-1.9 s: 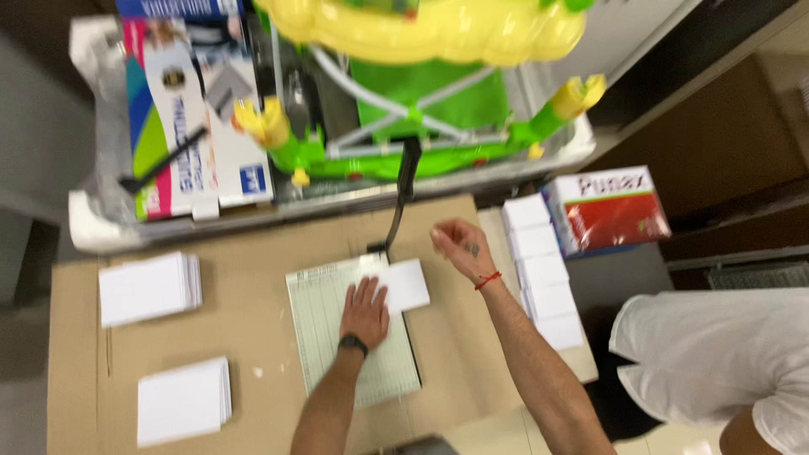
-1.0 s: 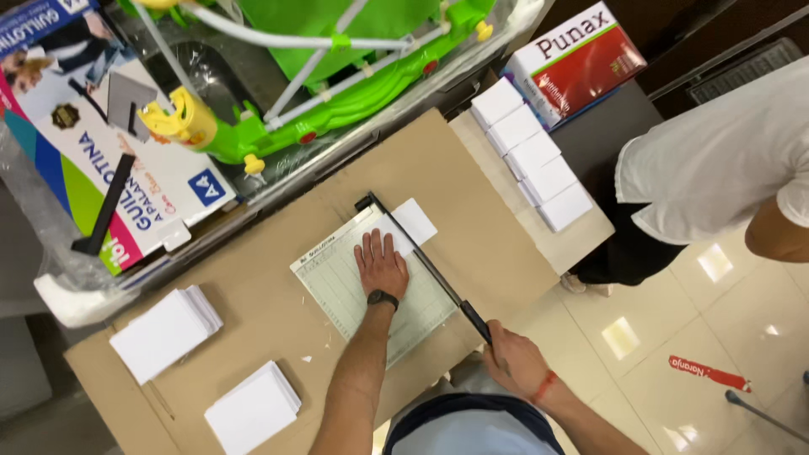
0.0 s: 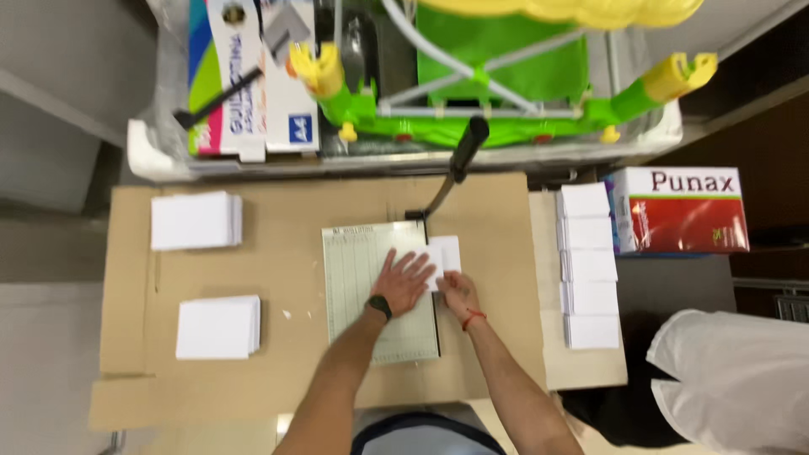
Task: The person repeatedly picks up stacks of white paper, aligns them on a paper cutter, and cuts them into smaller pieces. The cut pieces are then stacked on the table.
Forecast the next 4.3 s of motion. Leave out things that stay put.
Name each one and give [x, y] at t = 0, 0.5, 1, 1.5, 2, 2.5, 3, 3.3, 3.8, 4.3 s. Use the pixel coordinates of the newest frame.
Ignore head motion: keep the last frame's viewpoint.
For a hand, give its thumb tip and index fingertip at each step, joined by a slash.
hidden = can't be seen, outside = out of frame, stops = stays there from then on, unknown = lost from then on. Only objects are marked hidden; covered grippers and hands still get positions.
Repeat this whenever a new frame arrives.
thin stack of white paper: [432, 262] [446, 266] [486, 341] [508, 402] [490, 354] [501, 363] [585, 353] [592, 339] stops
left hand: [429, 285]/[437, 265] [452, 284]/[460, 258] [477, 342]/[492, 316] [491, 390]/[509, 365] [479, 358]/[486, 348] [489, 361]/[496, 357] [489, 395]/[489, 379] [487, 398]/[490, 384] [491, 402]/[491, 385] [492, 404]/[491, 386]
right hand: [433, 286]/[436, 285] [467, 289]/[474, 287] [506, 426]/[502, 430] [515, 410]/[512, 406] [501, 357]/[499, 350] [514, 368]/[515, 363] [593, 362]/[597, 371] [608, 353]/[606, 358] [602, 355]/[595, 361] [586, 349]/[598, 344]

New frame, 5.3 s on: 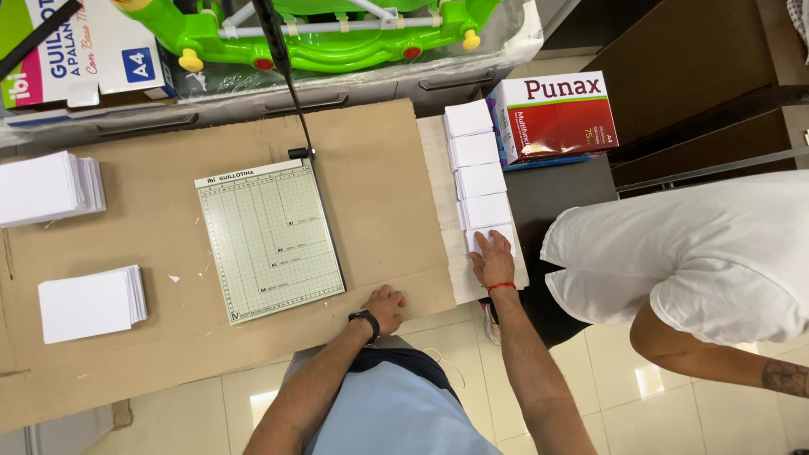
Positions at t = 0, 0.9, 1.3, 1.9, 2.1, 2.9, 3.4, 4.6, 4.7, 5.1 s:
left hand: [403, 317]/[402, 306] [406, 316]/[404, 307] [408, 314]/[406, 306] [412, 317]/[411, 304] [381, 321]/[381, 307] [145, 397]/[157, 395] outside/[113, 452] [103, 430]/[115, 427] stops
right hand: [470, 253]/[477, 233] [494, 250]/[512, 255] [499, 249]/[508, 256] [502, 241]/[468, 228] [414, 261]/[386, 261] [136, 333]/[139, 322] [140, 308]/[123, 302] [117, 316]/[102, 297] [122, 315]/[107, 295] [110, 310]/[103, 293]

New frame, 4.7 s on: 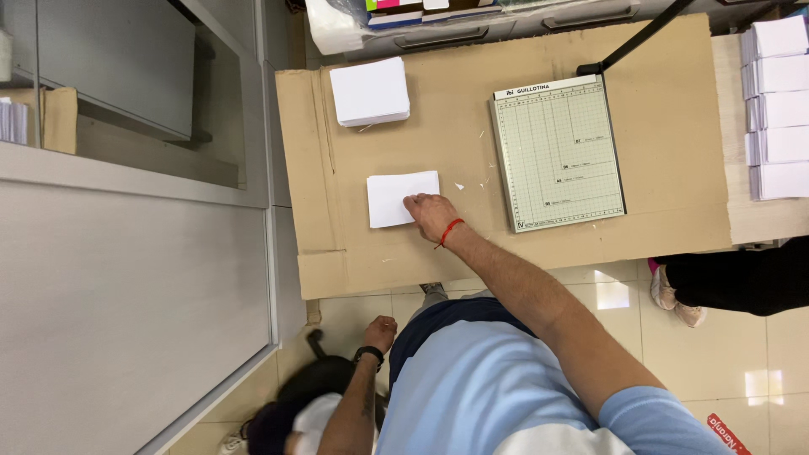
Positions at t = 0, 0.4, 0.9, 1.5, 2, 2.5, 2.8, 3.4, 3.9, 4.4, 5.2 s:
thin stack of white paper: [403, 198] [403, 195] [431, 227] [561, 207] [603, 173] [599, 169] [607, 168] [623, 181] [625, 115] [620, 108] [617, 107]
left hand: [397, 316]/[400, 316] [401, 320]/[401, 319] [414, 264]/[387, 236] [532, 207]/[538, 201] [579, 178]/[584, 164] [581, 176]/[578, 160] [583, 177]/[590, 169] [584, 202]/[611, 192] [603, 138]/[610, 123] [606, 132]/[607, 114] [604, 131]/[603, 115]
right hand: [418, 223]/[409, 204] [416, 217]/[409, 202] [466, 224]/[454, 222] [587, 206]/[588, 195] [629, 170]/[625, 159] [619, 166]/[613, 161] [631, 162]/[626, 151] [630, 174]/[631, 177] [632, 110]/[633, 114] [631, 101]/[631, 106] [629, 101]/[628, 108]

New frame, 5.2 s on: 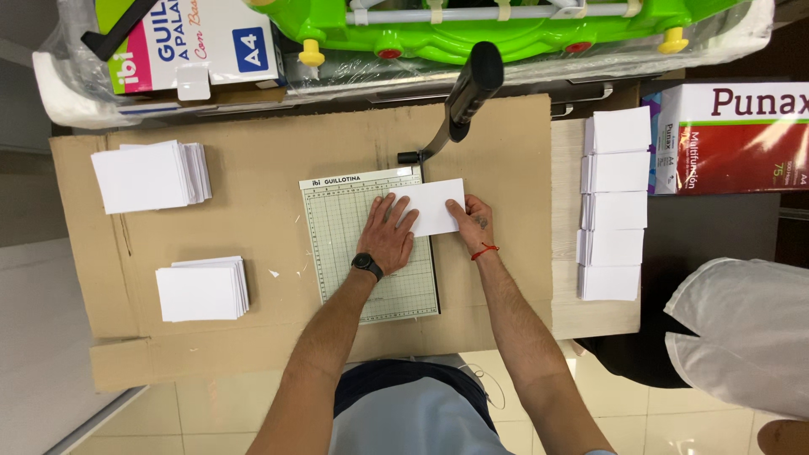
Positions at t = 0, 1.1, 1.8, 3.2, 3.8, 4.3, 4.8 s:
black paper cutter lever arm: [456, 121] [456, 121] [427, 265] [458, 95] stops
thin stack of white paper: [427, 207] [433, 206] [422, 212] [433, 216] [442, 217] stops
left hand: [413, 232]/[417, 212] [423, 227]/[424, 206] [410, 234]/[411, 210] [417, 244]/[422, 214] [422, 246]/[420, 216] [406, 281]/[401, 250] [291, 411]/[298, 432]
right hand: [445, 198]/[446, 203] [494, 161]/[492, 152] [437, 352]/[449, 355] [452, 225]/[454, 225] [466, 308]/[475, 319] [461, 346]/[467, 344] [298, 345]/[315, 339]

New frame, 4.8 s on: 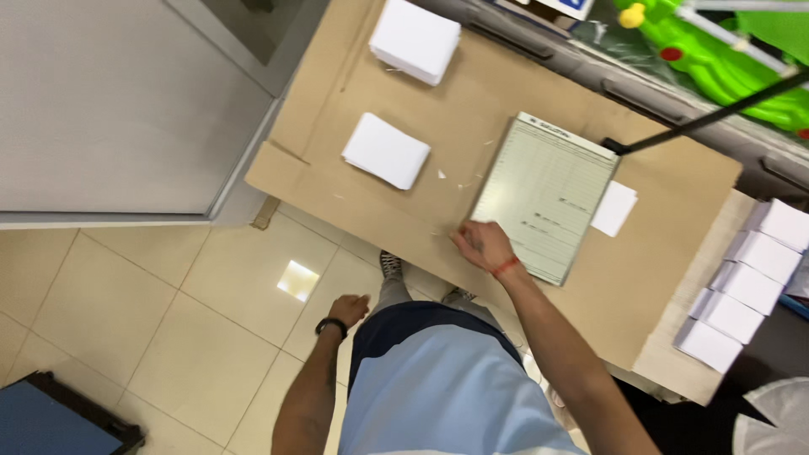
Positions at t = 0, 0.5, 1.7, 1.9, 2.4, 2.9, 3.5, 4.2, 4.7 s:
thin stack of white paper: hidden [383, 144] [382, 144] [383, 142] [390, 126] [465, 226] [574, 291] [581, 280] [589, 277]
left hand: [381, 294]/[372, 316] [320, 314]/[321, 312] [307, 291]/[311, 289] [309, 292]/[314, 290] [339, 265]/[344, 264] [487, 248]/[456, 220] [588, 312]/[581, 264] [594, 294]/[581, 249] [605, 294]/[595, 247]
right hand: [452, 234]/[462, 239] [388, 185]/[393, 151] [388, 187]/[400, 156] [390, 184]/[401, 150] [411, 160]/[412, 161] [463, 259]/[462, 262] [590, 286]/[585, 277] [601, 274]/[603, 267] [602, 272]/[600, 267]

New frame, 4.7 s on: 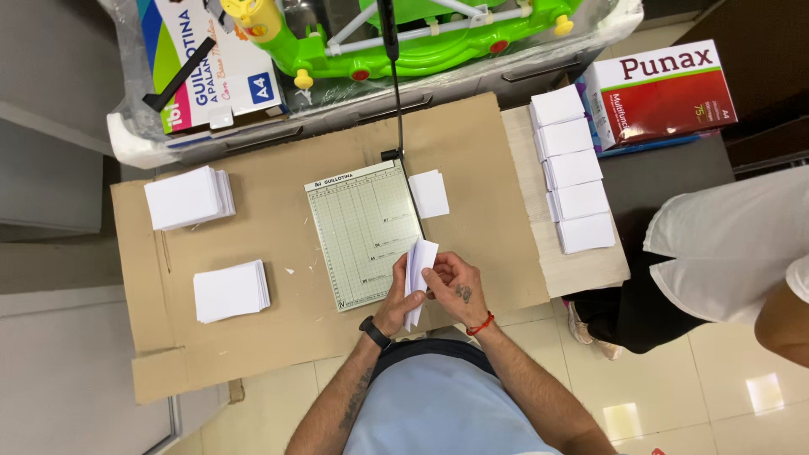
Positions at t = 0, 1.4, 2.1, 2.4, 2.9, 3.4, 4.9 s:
thin stack of white paper: [422, 278] [430, 275] [408, 288] [395, 295] [387, 291] [378, 277] [409, 259]
few white paper sheets: [411, 286] [412, 285] [285, 308] [223, 311] [226, 302] stops
left hand: [427, 289]/[416, 249] [418, 285]/[410, 248] [264, 307]/[278, 288] [226, 324]/[218, 326] [289, 321]/[284, 322] [362, 277]/[368, 272] [403, 259]/[398, 252]
right hand: [423, 269]/[426, 263] [423, 270]/[429, 262] [412, 282]/[413, 278] [396, 288]/[401, 285] [394, 289]/[396, 282] [394, 296]/[387, 264] [427, 255]/[427, 251]

